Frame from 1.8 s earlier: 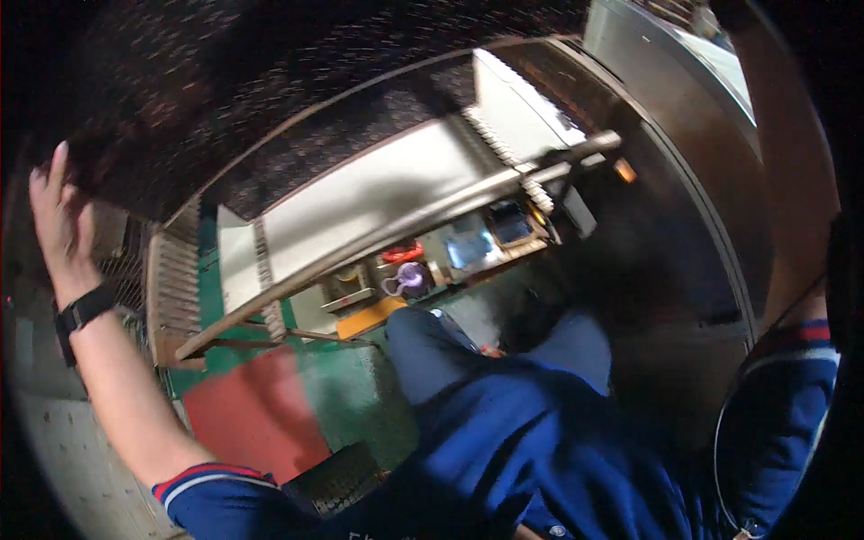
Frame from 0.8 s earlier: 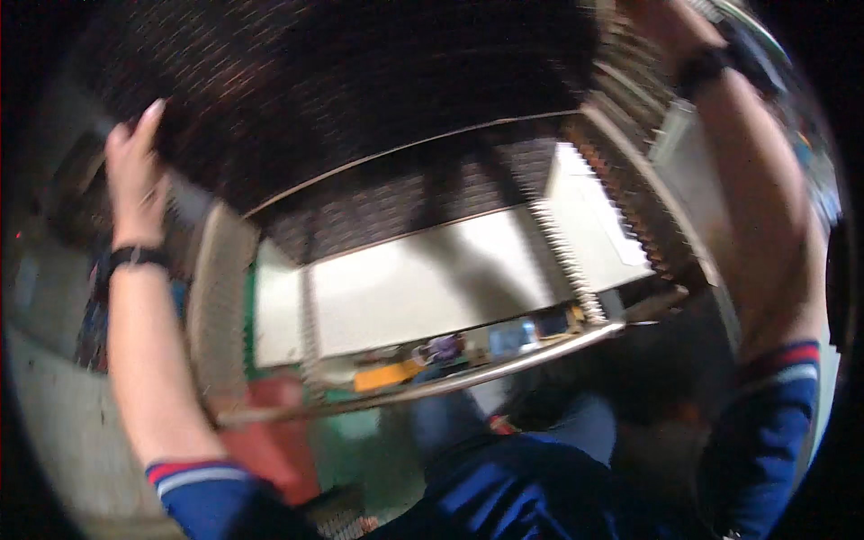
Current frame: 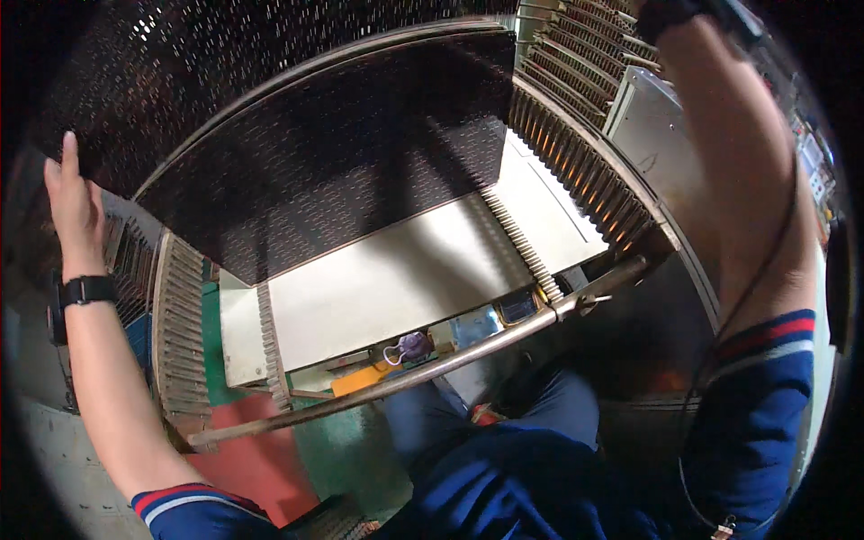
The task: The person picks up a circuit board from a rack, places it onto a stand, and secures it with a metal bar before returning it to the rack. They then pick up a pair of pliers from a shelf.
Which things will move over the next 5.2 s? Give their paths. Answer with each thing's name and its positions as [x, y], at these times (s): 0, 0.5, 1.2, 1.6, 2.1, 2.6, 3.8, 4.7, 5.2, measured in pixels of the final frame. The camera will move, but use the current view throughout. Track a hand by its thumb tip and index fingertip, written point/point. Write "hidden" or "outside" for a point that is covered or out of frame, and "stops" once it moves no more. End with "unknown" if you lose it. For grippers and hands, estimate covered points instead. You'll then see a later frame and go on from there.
large black circuit board: [229, 40] hidden [277, 78] [268, 89] [340, 130] stops

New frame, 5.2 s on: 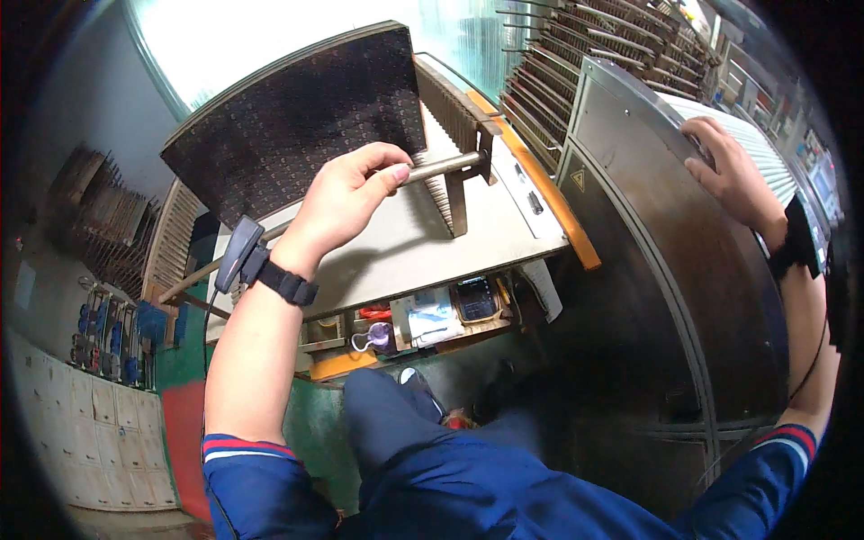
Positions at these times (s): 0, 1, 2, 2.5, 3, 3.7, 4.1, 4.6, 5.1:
left hand: [403, 169]/[403, 167] [410, 181]/[400, 165] [386, 195]/[388, 150] [337, 176]/[334, 169] stops
right hand: [696, 165]/[690, 135] [693, 166]/[687, 134] [663, 188]/[656, 170] [664, 192]/[656, 168] [668, 184]/[647, 164] [663, 185]/[626, 149] [666, 184]/[626, 147] [676, 187]/[628, 142] [673, 163]/[653, 130]

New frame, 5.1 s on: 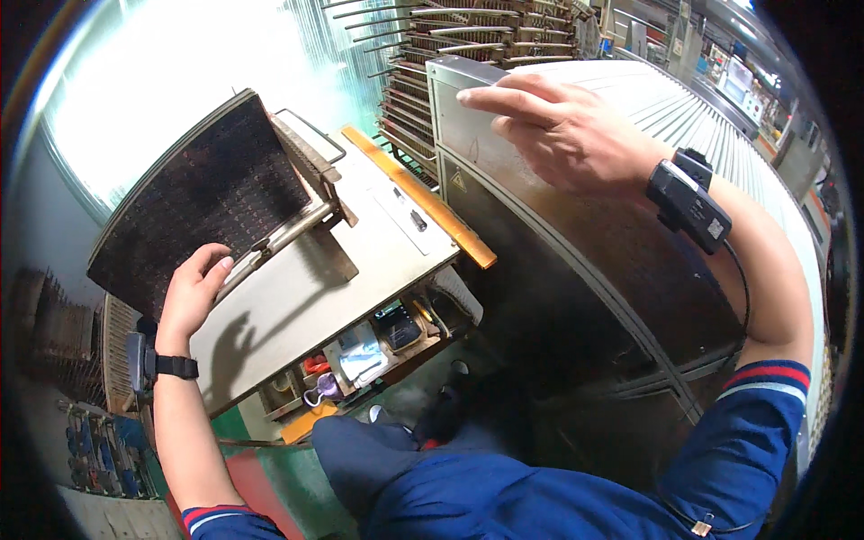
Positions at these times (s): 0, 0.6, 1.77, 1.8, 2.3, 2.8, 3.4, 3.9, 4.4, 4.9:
left hand: [226, 261]/[225, 254] [224, 256]/[224, 250] [224, 254]/[227, 244] [219, 258]/[222, 248] [202, 248]/[201, 231] [450, 369]/[456, 350] [451, 337]/[449, 304] [452, 332]/[450, 303] [447, 326]/[461, 312] [460, 333]/[472, 310]
right hand: [518, 137]/[484, 114] [530, 148]/[516, 117] [546, 167]/[541, 153] [537, 168]/[531, 155] [533, 179]/[518, 168] [545, 176]/[544, 165] [536, 169]/[520, 156] [535, 171]/[517, 154] [534, 174]/[529, 161] [528, 170]/[517, 156]

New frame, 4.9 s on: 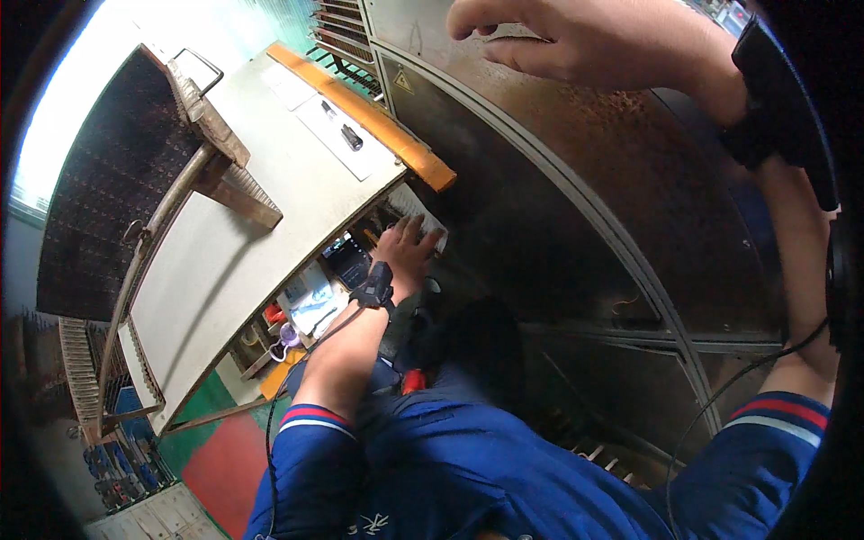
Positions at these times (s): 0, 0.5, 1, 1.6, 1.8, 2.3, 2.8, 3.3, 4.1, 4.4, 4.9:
left hand: [425, 261]/[438, 233] [443, 267]/[458, 234] [437, 308]/[447, 281] [119, 253]/[112, 237] [149, 248]/[145, 229] [155, 237]/[151, 220] [157, 240]/[152, 222] [147, 240]/[141, 224] [141, 245]/[136, 227] [140, 251]/[136, 232] [136, 255]/[133, 235]
right hand: [498, 50]/[480, 34] [511, 54]/[487, 34] [503, 47]/[481, 30] [519, 50]/[479, 25] [534, 49]/[508, 28] [555, 43]/[529, 23] [558, 44]/[511, 17] [547, 54]/[510, 33] [541, 54]/[506, 34] [538, 56]/[498, 34] [523, 63]/[486, 42]

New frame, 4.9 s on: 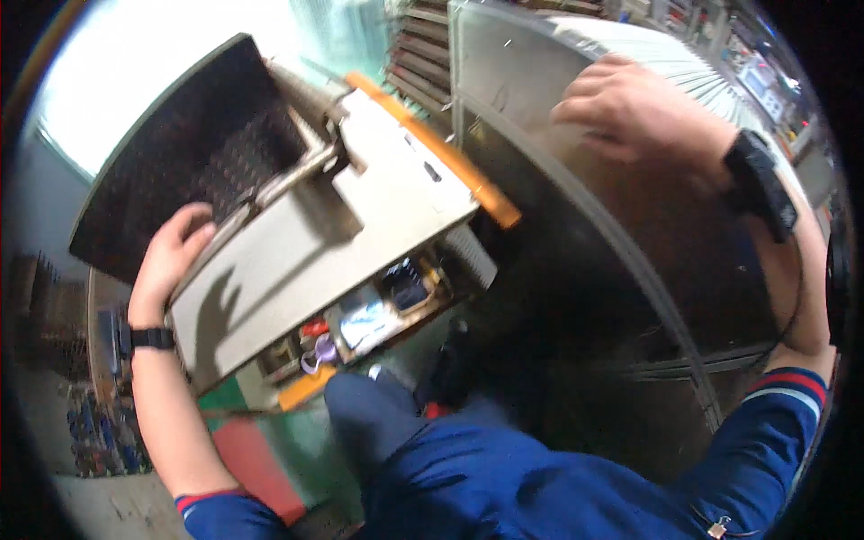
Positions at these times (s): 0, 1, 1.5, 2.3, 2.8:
left hand: [207, 230]/[205, 212] [202, 231]/[201, 213] [210, 228]/[207, 212] [199, 214]/[199, 203] [275, 169]/[271, 173]
right hand: [587, 137]/[563, 116] [567, 146]/[562, 129] [583, 147]/[564, 128] stops

